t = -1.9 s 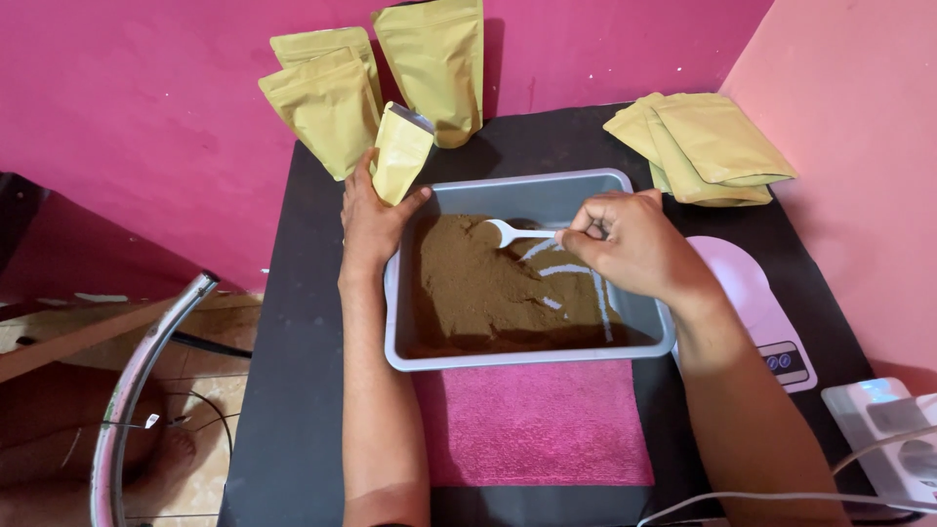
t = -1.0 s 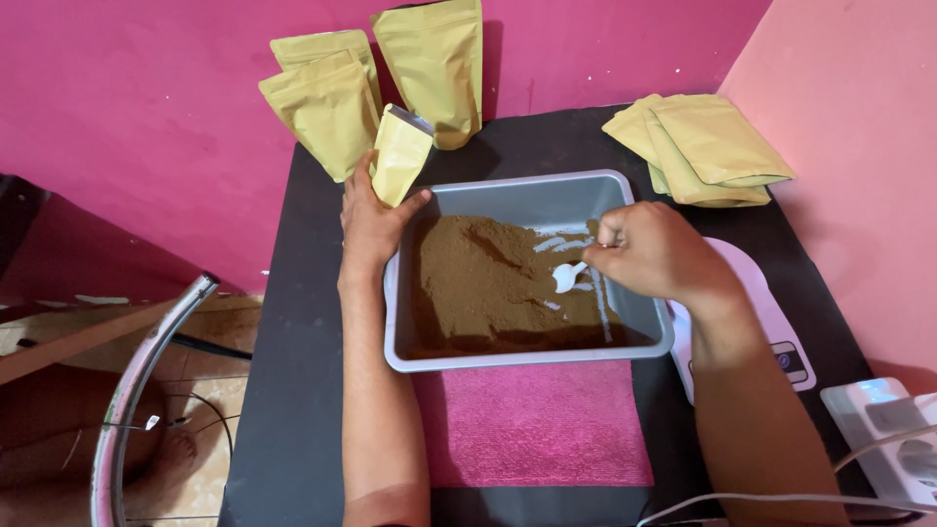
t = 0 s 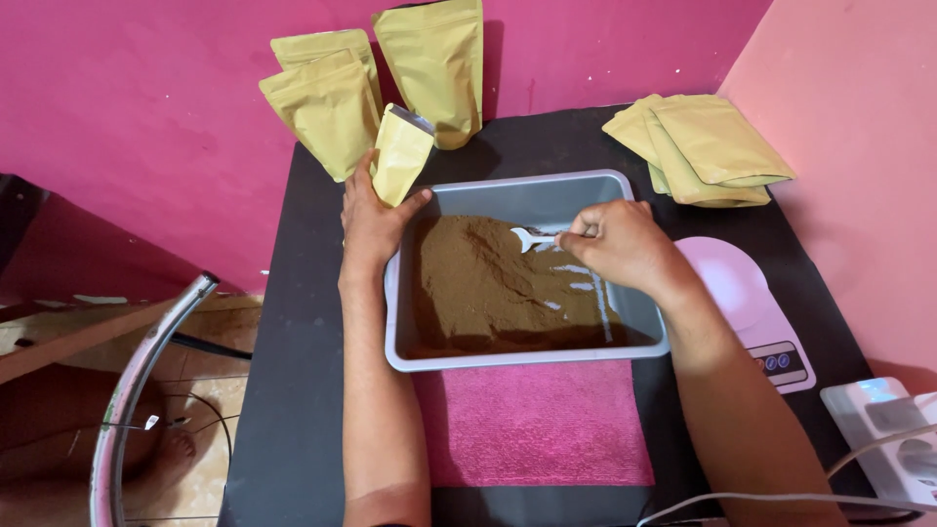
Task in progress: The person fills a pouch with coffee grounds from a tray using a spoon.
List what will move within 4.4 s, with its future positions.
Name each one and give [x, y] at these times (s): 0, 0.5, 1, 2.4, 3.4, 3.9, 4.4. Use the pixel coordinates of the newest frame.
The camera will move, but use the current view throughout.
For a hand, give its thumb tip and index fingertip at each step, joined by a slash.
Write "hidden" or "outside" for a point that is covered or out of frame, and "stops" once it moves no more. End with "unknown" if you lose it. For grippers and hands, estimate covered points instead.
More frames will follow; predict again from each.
white plastic spoon: [542, 239] [549, 222] [530, 220] [546, 248] [542, 255] [529, 247] [518, 239]
open yellow pouch: [400, 155] [401, 155] [398, 159] [387, 198] [395, 199] [394, 200] [401, 166]
gray plastic tray of coffee grounds: [523, 269] [523, 269] [523, 269] [506, 280] [516, 306] stops
left hand: [434, 196]/[373, 148] [435, 195]/[373, 148] [427, 206]/[372, 150] [389, 207]/[377, 158] [404, 220]/[392, 162] [410, 227]/[391, 162] [420, 204]/[388, 132]
right hand: [565, 248]/[571, 254] [581, 225]/[588, 230] [569, 231]/[569, 230] [602, 252]/[596, 249] [591, 275]/[589, 270] [566, 249]/[570, 246] [509, 242]/[538, 238]

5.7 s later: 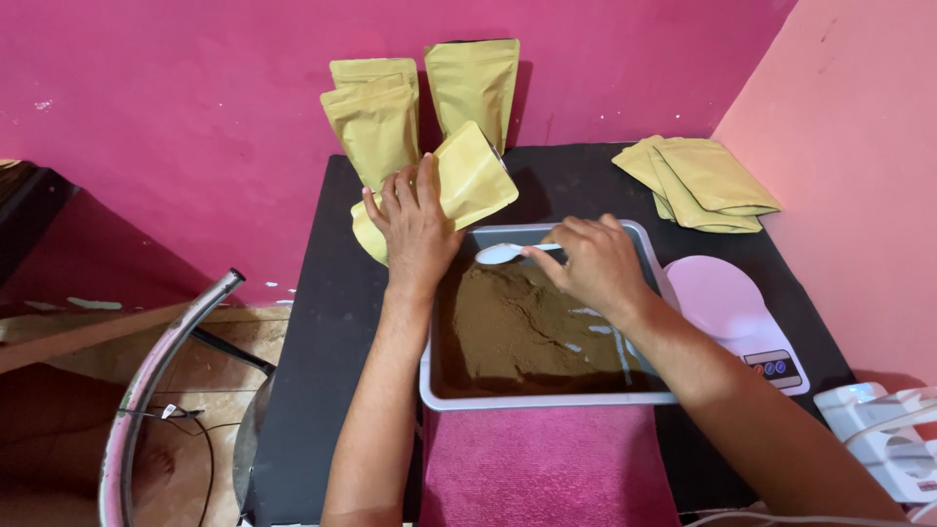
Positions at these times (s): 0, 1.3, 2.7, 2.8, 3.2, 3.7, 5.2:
white plastic spoon: [520, 250] [516, 273] [505, 249] [506, 249] [546, 273] [511, 248] [531, 276]
right hand: [531, 252]/[547, 246] [523, 274]/[529, 265] [528, 255]/[528, 254] [531, 253]/[531, 248] [549, 278]/[556, 275] [537, 254]/[529, 246] [543, 276]/[539, 273]

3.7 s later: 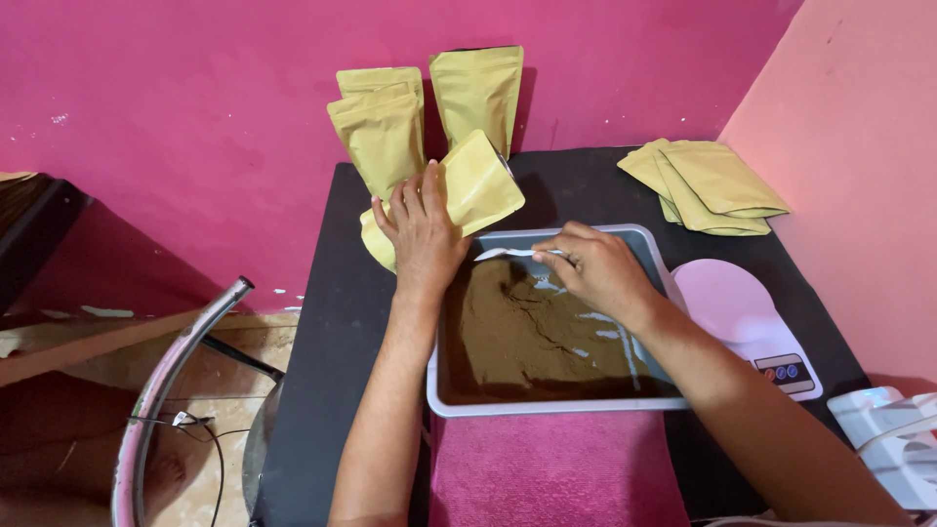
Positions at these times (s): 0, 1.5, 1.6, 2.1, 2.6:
white plastic spoon: [517, 253] [537, 281] [535, 261] [554, 269] [565, 263]
right hand: [543, 258]/[535, 250] [549, 281]/[545, 278] [555, 264]/[556, 262] [560, 272]/[561, 263] [586, 264]/[588, 263]

